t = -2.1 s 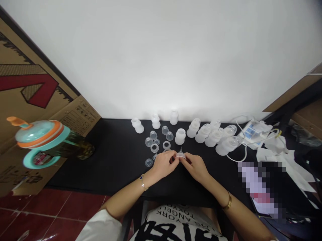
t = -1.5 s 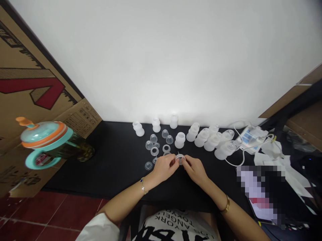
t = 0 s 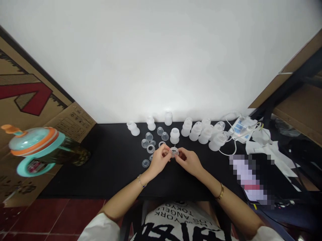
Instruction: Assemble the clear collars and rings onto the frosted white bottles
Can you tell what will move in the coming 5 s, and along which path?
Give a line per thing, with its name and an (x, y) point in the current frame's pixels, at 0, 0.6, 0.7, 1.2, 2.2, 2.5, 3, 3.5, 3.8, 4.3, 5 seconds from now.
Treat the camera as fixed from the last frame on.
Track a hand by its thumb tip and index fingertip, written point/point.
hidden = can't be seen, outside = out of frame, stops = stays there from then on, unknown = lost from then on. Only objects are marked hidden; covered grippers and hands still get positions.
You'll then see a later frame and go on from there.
left hand: (172, 151)/(170, 153) (174, 154)/(173, 157) (174, 154)/(173, 157) (173, 156)/(173, 158) (173, 157)/(171, 159) (173, 156)/(170, 158) (172, 154)/(169, 161) (173, 155)/(168, 163) (172, 154)/(169, 161) stops
right hand: (176, 155)/(176, 156) (177, 155)/(178, 157) (177, 156)/(179, 157) (178, 156)/(179, 157) (176, 157)/(179, 157) (176, 156)/(179, 157) (176, 154)/(179, 160) (176, 154)/(183, 162) (176, 154)/(182, 161) (177, 155)/(179, 159) (177, 155)/(180, 158)

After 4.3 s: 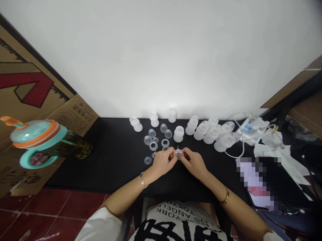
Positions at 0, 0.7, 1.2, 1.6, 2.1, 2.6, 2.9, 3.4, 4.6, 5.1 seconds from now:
left hand: (176, 153)/(172, 159) (176, 156)/(174, 159) (175, 155)/(172, 161) (175, 154)/(172, 161) (176, 153)/(172, 160) (177, 155)/(174, 156) (175, 155)/(175, 155) (180, 156)/(177, 156) (179, 161)/(178, 164) (180, 161)/(178, 164)

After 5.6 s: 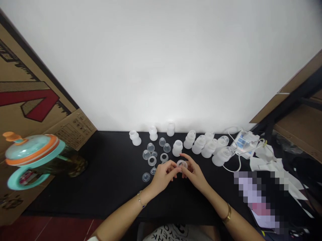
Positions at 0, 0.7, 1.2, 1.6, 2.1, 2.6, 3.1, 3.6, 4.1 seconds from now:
clear collar with nipple: (182, 165) (179, 161) (179, 162) (182, 164) (181, 163) (182, 158) (181, 159) (183, 159) (186, 174)
frosted white bottle: (177, 149) (177, 149) (177, 149) (177, 149) (177, 149) (177, 149) (177, 148) (181, 149) (175, 162)
left hand: (179, 167)/(178, 170) (177, 164)/(176, 165) (178, 165)/(176, 167) (179, 168)/(179, 167) (176, 167)/(178, 161) (176, 167)/(174, 153) (176, 167)/(177, 158) (174, 165)/(175, 156) (176, 169)/(174, 152)
right hand: (181, 166)/(178, 155) (184, 160)/(177, 156) (182, 161)/(177, 157) (180, 165)/(177, 158) (181, 165)/(177, 155) (179, 162)/(187, 143) (177, 163)/(180, 145) (178, 164)/(181, 155) (184, 181)/(184, 167)

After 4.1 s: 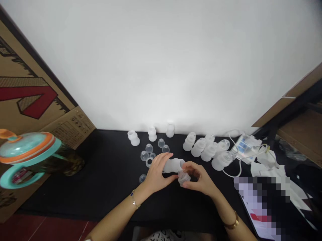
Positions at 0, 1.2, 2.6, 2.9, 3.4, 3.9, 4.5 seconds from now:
clear collar with nipple: (184, 178) (193, 156) (191, 156) (191, 156) (187, 159) (185, 160) (185, 161)
frosted white bottle: (173, 165) (167, 161) (170, 162) (172, 164) (174, 166) stops
left hand: (174, 173)/(173, 155) (169, 159)/(171, 157) (174, 168)/(170, 157) (175, 171)/(172, 160) (177, 173)/(174, 161) stops
right hand: (182, 186)/(182, 171) (197, 152)/(191, 153) (195, 154)/(189, 152) (194, 155)/(191, 151) (188, 162)/(187, 154) (186, 164)/(185, 156) (186, 164)/(184, 156)

